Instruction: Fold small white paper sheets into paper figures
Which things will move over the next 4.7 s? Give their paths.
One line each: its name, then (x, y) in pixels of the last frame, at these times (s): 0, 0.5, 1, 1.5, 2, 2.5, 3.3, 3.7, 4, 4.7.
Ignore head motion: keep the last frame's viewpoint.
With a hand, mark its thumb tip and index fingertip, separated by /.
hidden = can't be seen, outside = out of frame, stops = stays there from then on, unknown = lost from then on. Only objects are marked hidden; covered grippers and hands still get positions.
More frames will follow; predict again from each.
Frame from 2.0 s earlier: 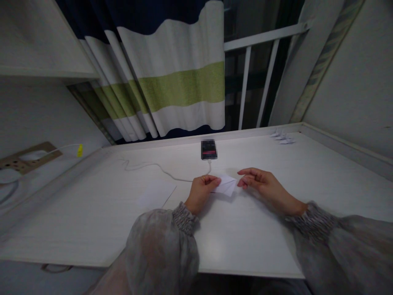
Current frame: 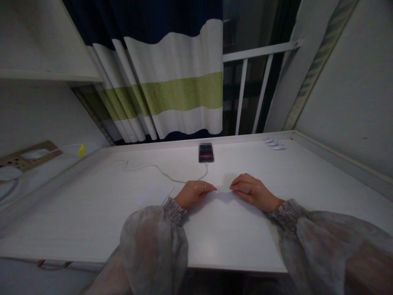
small folded white paper: (224, 191) (225, 199) (227, 201) (227, 201) (226, 199) stops
left hand: (210, 191)/(217, 192) (215, 201)/(221, 203) (223, 202)/(224, 202) (222, 200)/(224, 201) (222, 208)/(224, 205) (224, 202)/(223, 203) (222, 201)/(221, 202) (225, 199)/(221, 202) (224, 200)/(221, 202) (222, 202)/(221, 203)
right hand: (233, 190)/(230, 192) (237, 201)/(229, 203) (234, 202)/(230, 205) (233, 203)/(230, 206) (231, 201)/(230, 205) (234, 204)/(234, 205) (234, 201)/(237, 204) stops

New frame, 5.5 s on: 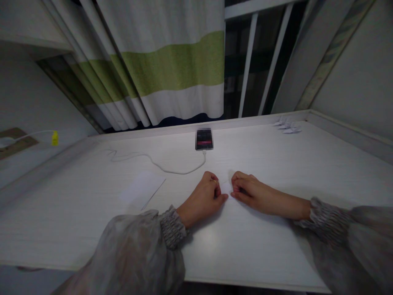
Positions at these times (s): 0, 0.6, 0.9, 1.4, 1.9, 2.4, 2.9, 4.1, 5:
left hand: (226, 196)/(220, 198) (224, 195)/(220, 198) (223, 195)/(220, 199) (223, 195)/(219, 198) (223, 197)/(219, 198) (222, 197)/(219, 199) (223, 196)/(220, 199) (221, 196)/(220, 181) (220, 190)/(225, 191)
right hand: (232, 192)/(238, 197) (231, 191)/(237, 196) (231, 192)/(236, 196) (232, 191)/(237, 196) (235, 192)/(239, 194) (241, 188)/(237, 190) (236, 207)/(224, 206) (248, 206)/(241, 209) (238, 207)/(225, 203)

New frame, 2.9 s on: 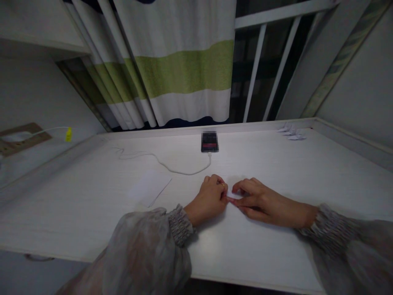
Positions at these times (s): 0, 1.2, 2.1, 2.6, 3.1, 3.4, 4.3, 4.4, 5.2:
left hand: (228, 198)/(224, 201) (226, 198)/(225, 183) (225, 192)/(230, 193) (226, 198)/(233, 198) (224, 203)/(231, 197) (224, 204)/(231, 197) (229, 199)/(230, 199) (229, 200)/(230, 199) (230, 204)/(229, 196)
right hand: (241, 209)/(229, 207) (253, 208)/(245, 211) (243, 208)/(230, 204) (243, 213)/(235, 200) (241, 208)/(236, 208) (238, 200)/(235, 204) (233, 194)/(236, 199) (234, 194)/(236, 199) (234, 192)/(234, 196)

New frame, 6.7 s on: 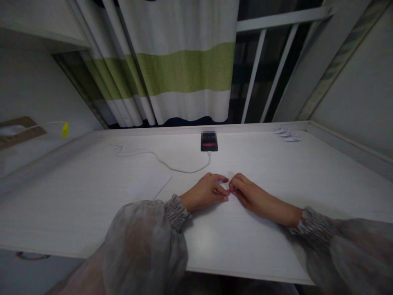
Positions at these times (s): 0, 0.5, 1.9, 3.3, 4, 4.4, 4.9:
left hand: (229, 201)/(230, 193) (229, 201)/(229, 181) (226, 203)/(230, 194) (223, 203)/(231, 195) stops
right hand: (233, 190)/(231, 195) (234, 189)/(234, 192) (238, 191)/(235, 187) (231, 199)/(233, 200) (231, 198)/(233, 199) (231, 195)/(236, 196) (233, 193)/(237, 195)

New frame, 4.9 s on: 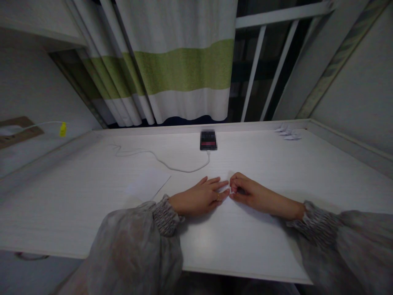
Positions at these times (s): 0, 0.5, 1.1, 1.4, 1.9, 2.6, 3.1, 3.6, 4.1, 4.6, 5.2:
small folded white paper: (230, 192) (230, 192) (229, 192) (230, 192) (231, 192) (228, 194) (231, 190) (230, 193) (228, 196) (230, 200) (231, 203)
left hand: (221, 202)/(231, 196) (224, 200)/(231, 199) (228, 204)/(229, 200) (229, 204)/(230, 200) (228, 205)/(230, 198) (227, 203)/(230, 199) (229, 207)/(230, 200) (231, 203)/(231, 187) (231, 198)/(227, 190) (221, 195)/(225, 194) (219, 198)/(225, 204)
right hand: (232, 193)/(237, 195) (232, 195)/(236, 196) (231, 195)/(235, 196) (233, 194)/(234, 194) (236, 193)/(234, 188) (230, 197)/(232, 193) (236, 194)/(235, 185) (235, 195)/(234, 189) (234, 191)/(229, 187) (235, 193)/(232, 197) (237, 200)/(230, 205)

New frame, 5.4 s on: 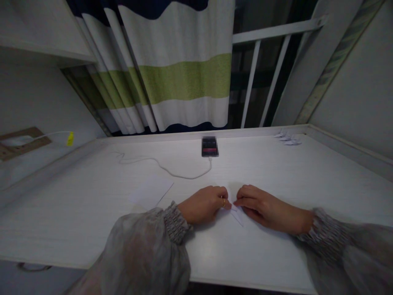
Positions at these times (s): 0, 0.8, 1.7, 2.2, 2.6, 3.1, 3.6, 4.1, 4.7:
small folded white paper: (235, 211) (231, 205) (227, 193) (228, 193) (225, 193) (224, 190) (226, 200) (227, 209) (232, 201)
left hand: (223, 207)/(231, 211) (224, 212)/(228, 215) (231, 193)/(225, 181) (229, 184)/(217, 176) (226, 185)/(221, 184) (221, 190)/(224, 180) (220, 197)/(229, 188) (222, 201)/(233, 198) (236, 218)/(239, 196)
right hand: (243, 208)/(233, 212) (240, 216)/(237, 217) (226, 178)/(230, 182) (227, 184)/(229, 186) (229, 203)/(226, 192) (230, 194)/(227, 195) (236, 206)/(232, 210) (236, 214)/(239, 222) (241, 208)/(239, 212)

